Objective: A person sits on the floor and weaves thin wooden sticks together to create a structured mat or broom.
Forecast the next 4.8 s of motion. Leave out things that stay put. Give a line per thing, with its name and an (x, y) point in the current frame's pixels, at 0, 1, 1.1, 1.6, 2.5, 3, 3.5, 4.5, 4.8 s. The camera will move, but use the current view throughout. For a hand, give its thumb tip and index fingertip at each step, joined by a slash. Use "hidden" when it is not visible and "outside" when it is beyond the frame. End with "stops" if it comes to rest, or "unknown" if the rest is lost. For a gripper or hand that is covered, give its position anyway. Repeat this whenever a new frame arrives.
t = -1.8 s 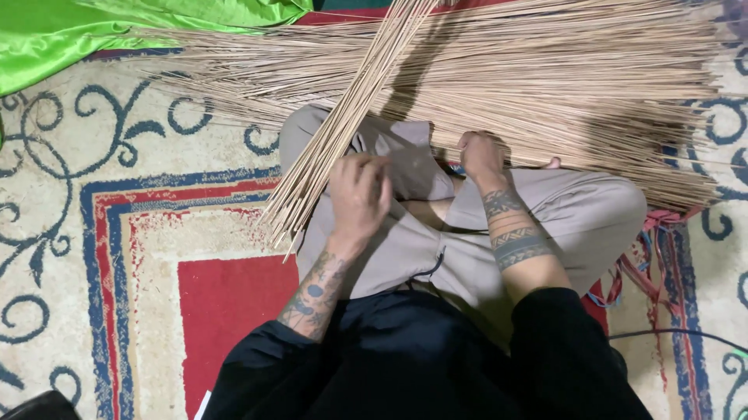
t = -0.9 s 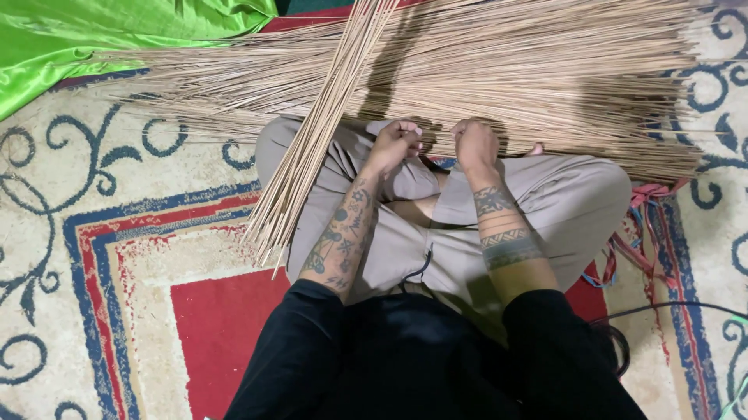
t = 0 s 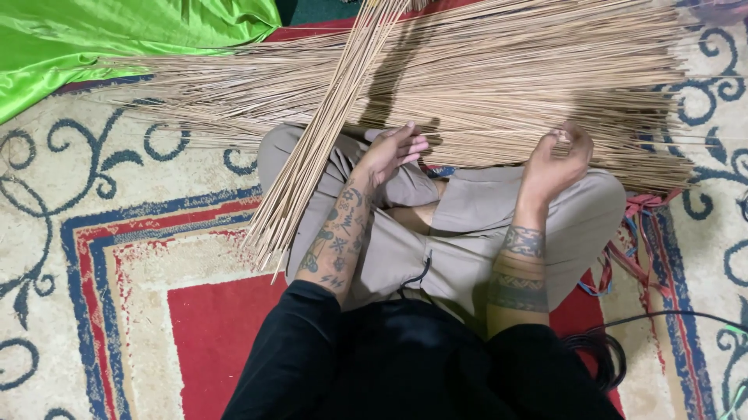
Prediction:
thin wooden stick: (538, 135) (527, 134) (527, 133) (532, 133) (531, 135) (515, 137) (482, 137) (463, 140) (455, 140)
left hand: (412, 120)/(419, 130) (378, 114)/(381, 106) (394, 123)/(396, 115) (396, 129)/(398, 128) (390, 132)/(394, 129) (397, 134)/(405, 135) (403, 136)/(406, 137) (405, 136)/(405, 135) (413, 142)/(413, 141)
right hand: (556, 132)/(565, 124) (516, 129)/(535, 130) (518, 130)/(538, 139) (490, 128)/(489, 125) (473, 129)/(472, 126) (455, 132)/(450, 130) (451, 132)/(444, 131) (453, 134)/(447, 136) (450, 134)/(445, 140)

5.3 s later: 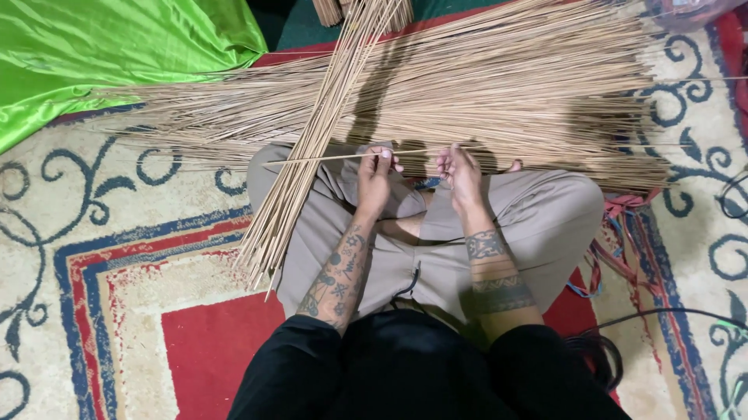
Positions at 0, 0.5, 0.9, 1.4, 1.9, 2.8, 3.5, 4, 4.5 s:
thin wooden stick: (432, 149) (414, 152) (411, 153) (393, 153) (379, 160) (465, 117) (486, 54) (494, 8) (427, 34)
left hand: (385, 151)/(393, 151) (383, 149)/(393, 154) (392, 151)/(398, 157) (383, 147)/(390, 153) (349, 158)/(361, 163) (450, 182)/(448, 137) (445, 171)/(456, 180) (439, 98)/(436, 77) (318, 192)/(317, 190)
right hand: (458, 142)/(441, 152) (457, 138)/(434, 150) (457, 141)/(446, 149) (462, 141)/(451, 150) (484, 131)/(474, 132) (478, 25)/(463, 19) outside outside outside

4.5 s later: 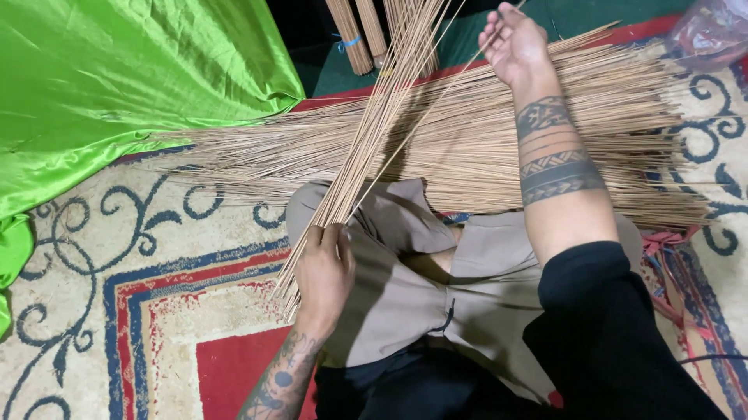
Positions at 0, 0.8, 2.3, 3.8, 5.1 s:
bundle of thin wooden sticks: (361, 154) (361, 154) (361, 154) (353, 159) (347, 163)
thin wooden stick: hidden hidden (586, 200) (572, 189) (573, 178)
left hand: (341, 232)/(340, 230) (415, 214)/(405, 206) (429, 193)/(432, 188) (340, 202)/(332, 185) (346, 210)/(328, 188)
right hand: (510, 9)/(502, 1) (457, 184)/(455, 181) (485, 187)/(473, 187) (495, 181)/(476, 189) (481, 184)/(467, 191)

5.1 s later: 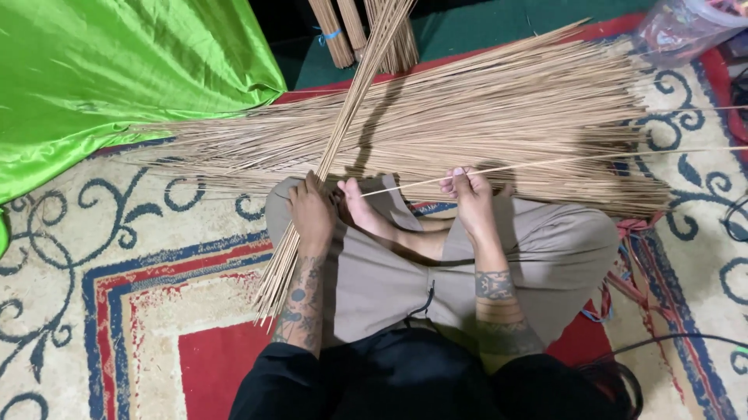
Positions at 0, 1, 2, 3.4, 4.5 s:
bundle of thin wooden sticks: (332, 149) (344, 140) stops
thin wooden stick: (543, 162) (550, 182) (546, 189) (510, 187) (434, 186)
left hand: (331, 198)/(313, 176) (396, 193)/(399, 188) (398, 190)/(407, 188) (320, 168)/(328, 167) (344, 177)/(349, 171)
right hand: (460, 169)/(446, 176) (476, 177)/(464, 179) (454, 182)/(445, 186) (474, 179)/(469, 182) (488, 181)/(475, 182)

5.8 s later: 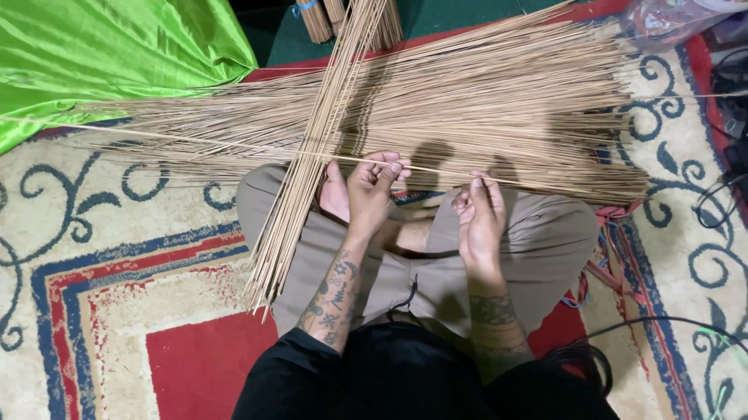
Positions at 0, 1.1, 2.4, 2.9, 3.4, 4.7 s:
thin wooden stick: (269, 148) (412, 89) (417, 134) (397, 139) (376, 131) hidden
left hand: (397, 163)/(395, 154) (420, 95)/(418, 81) (381, 205)/(389, 210) (374, 192)/(380, 193) (374, 158)/(371, 137) (395, 173)/(389, 141)
right hand: (477, 179)/(472, 171) (434, 198)/(421, 195) (455, 70)/(450, 63) (418, 77)/(422, 65) (392, 105)/(389, 95) (460, 151)/(456, 149)

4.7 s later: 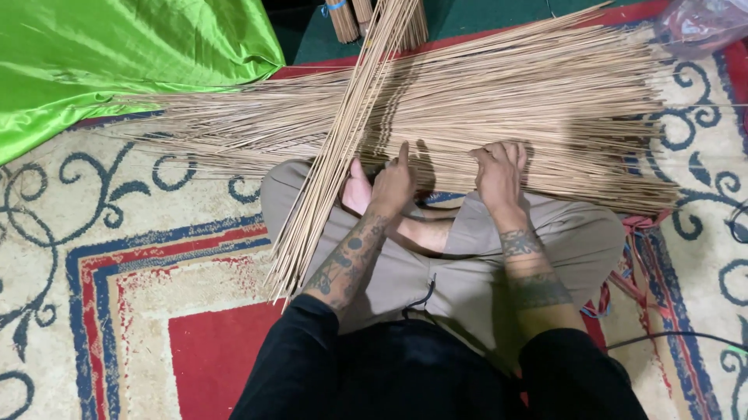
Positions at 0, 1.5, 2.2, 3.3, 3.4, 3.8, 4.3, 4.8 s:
thin wooden stick: hidden (559, 181) (561, 193) (560, 191) (547, 184) (526, 183) (493, 174) (461, 178)
left hand: (410, 176)/(405, 145) (389, 152)/(376, 148) (434, 172)/(429, 164) (418, 169)/(417, 163) (397, 163)/(395, 158) (421, 171)/(423, 165) (401, 167)/(412, 164) (431, 181)/(442, 171)
right hand: (477, 157)/(472, 155) (569, 173)/(558, 178) (462, 173)/(457, 171) (455, 173)/(446, 174) (481, 167)/(470, 167) (469, 170)/(460, 171) (495, 169)/(481, 166) (476, 172)/(464, 175)

